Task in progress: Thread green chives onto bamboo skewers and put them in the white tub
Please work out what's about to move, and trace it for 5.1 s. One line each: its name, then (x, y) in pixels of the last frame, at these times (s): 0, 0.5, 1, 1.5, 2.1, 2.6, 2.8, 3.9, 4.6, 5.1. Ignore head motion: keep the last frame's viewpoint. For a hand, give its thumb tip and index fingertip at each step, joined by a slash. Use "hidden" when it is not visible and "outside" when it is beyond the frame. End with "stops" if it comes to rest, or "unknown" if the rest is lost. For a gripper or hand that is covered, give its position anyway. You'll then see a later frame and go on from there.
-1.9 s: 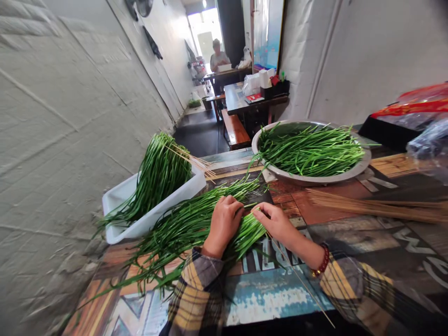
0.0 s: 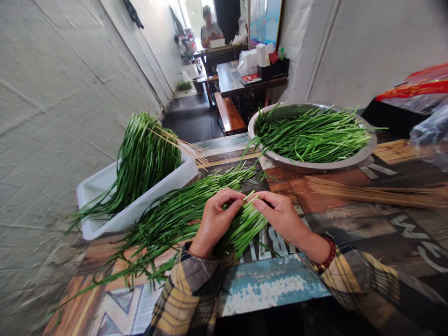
bamboo skewer threaded with green chives: (245, 226) (245, 225) (245, 226) (245, 229) (249, 225) (249, 228) (241, 225) (184, 301) (232, 324) (233, 313)
left hand: (244, 201)/(247, 202) (245, 201)/(248, 204) (244, 202)/(248, 204) (245, 204)/(250, 207) (249, 205)/(249, 212) (252, 206)/(249, 214) (242, 199)/(238, 207) unknown
right hand: (253, 201)/(245, 203) (253, 201)/(246, 205) (253, 203)/(249, 190) (256, 200)/(252, 200) (261, 191)/(251, 195) (252, 199)/(250, 203) (268, 183)/(255, 181) unknown

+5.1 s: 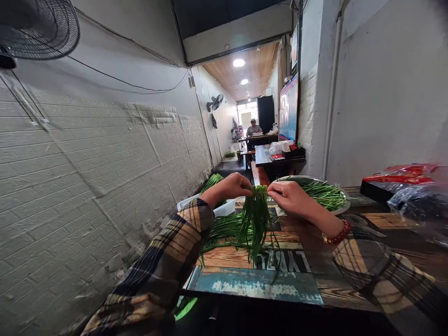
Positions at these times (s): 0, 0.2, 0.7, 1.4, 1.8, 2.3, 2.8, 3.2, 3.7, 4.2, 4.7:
bamboo skewer threaded with green chives: (256, 217) (256, 219) (257, 219) (256, 220) (248, 216) (247, 228) (255, 197) (256, 196) (231, 210) (209, 210) (213, 197)
left hand: (251, 195)/(251, 197) (251, 198)/(252, 200) (249, 191)/(248, 193) (250, 194)/(251, 194) (257, 205)/(259, 196) (258, 212)/(257, 212) (263, 209)/(244, 181) (251, 203)/(247, 183) (207, 236)/(214, 222) (189, 233)/(196, 219) (204, 215)/(200, 203)
right hand: (268, 192)/(269, 199) (269, 194)/(270, 201) (271, 194)/(273, 202) (272, 196)/(273, 203) (266, 191)/(266, 197) (250, 192)/(249, 190) (259, 177)/(261, 181) (259, 181)/(263, 186) (247, 191)/(248, 193) (227, 201)/(229, 192) (229, 190)/(226, 181)

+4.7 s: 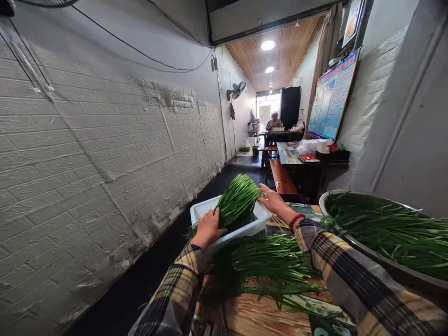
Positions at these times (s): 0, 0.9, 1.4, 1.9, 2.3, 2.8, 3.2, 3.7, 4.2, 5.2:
thin bamboo skewer: hidden hidden hidden hidden hidden outside outside outside (386, 322) (388, 320)
left hand: (224, 228)/(220, 209) (270, 284)/(269, 271) (332, 320)/(323, 304) (344, 334)/(352, 318) outside/(363, 333) outside (296, 283)/(291, 271) (269, 257)/(268, 243) (283, 271)/(286, 254) (268, 260)/(269, 239)
right hand: (261, 198)/(258, 184) (349, 279)/(334, 265) outside/(405, 326) (447, 317)/(434, 310) (427, 322)/(414, 312) outside (351, 304)/(350, 315) (340, 272)/(338, 277) (352, 264)/(348, 270) (357, 263)/(351, 268)

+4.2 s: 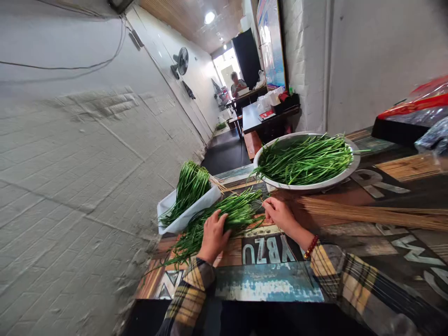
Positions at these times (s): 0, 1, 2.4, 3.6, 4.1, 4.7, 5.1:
left hand: (225, 227)/(226, 215) (216, 224)/(216, 209) (223, 235)/(228, 229) (240, 212)/(242, 208) (212, 190)/(214, 190) (239, 218)/(242, 215) (236, 217)/(238, 218)
right hand: (263, 204)/(263, 208) (265, 202)/(264, 206) (259, 211)/(260, 215) (262, 211)/(256, 208) stops

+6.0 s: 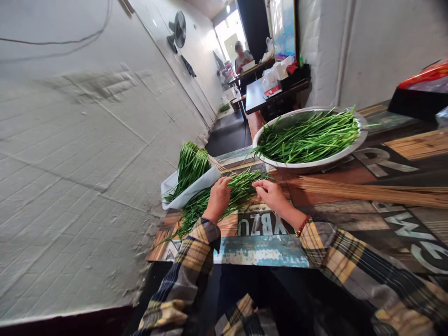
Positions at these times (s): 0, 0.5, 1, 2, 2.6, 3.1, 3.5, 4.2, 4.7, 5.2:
thin bamboo skewer: (274, 213) (273, 213) (270, 215) (267, 215) (262, 216) stops
single green chive stalk: hidden hidden (216, 191) (238, 199) (243, 194) (245, 195) stops
left hand: (231, 187)/(236, 183) (238, 206)/(240, 209) (215, 190)/(214, 191) (235, 200)/(238, 200) (243, 190)/(244, 193) (243, 195)/(245, 199) (243, 195)/(245, 199) (244, 197)/(246, 200) (244, 198)/(245, 202) (243, 198)/(243, 202)
right hand: (257, 188)/(252, 187) (257, 189)/(252, 188) (256, 192)/(252, 191) (253, 194)/(250, 193) (248, 198)/(245, 198) (249, 201)/(249, 204) (249, 200)/(248, 202) (249, 200)/(247, 202) (249, 201)/(248, 205) (247, 200)/(253, 205)

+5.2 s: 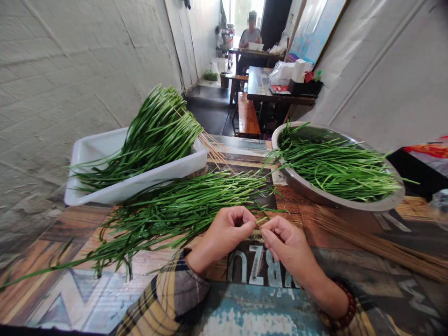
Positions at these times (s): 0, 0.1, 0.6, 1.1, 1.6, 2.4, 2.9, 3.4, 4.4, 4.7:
single green chive stalk: (258, 222) (258, 222) (257, 223) (259, 228) (254, 229) (241, 241) (242, 241) (245, 237) stops
single green chive stalk: hidden hidden hidden hidden hidden hidden (236, 207) (249, 213) (251, 216) (252, 215)
left hand: (256, 224)/(254, 231) (257, 224)/(254, 232) (258, 226)/(254, 231) (261, 230)/(255, 234) (257, 217)/(251, 225) (231, 206)/(234, 211) (229, 209)/(229, 216) (246, 210)/(250, 215) (254, 220)/(251, 223) (253, 219)/(254, 221)

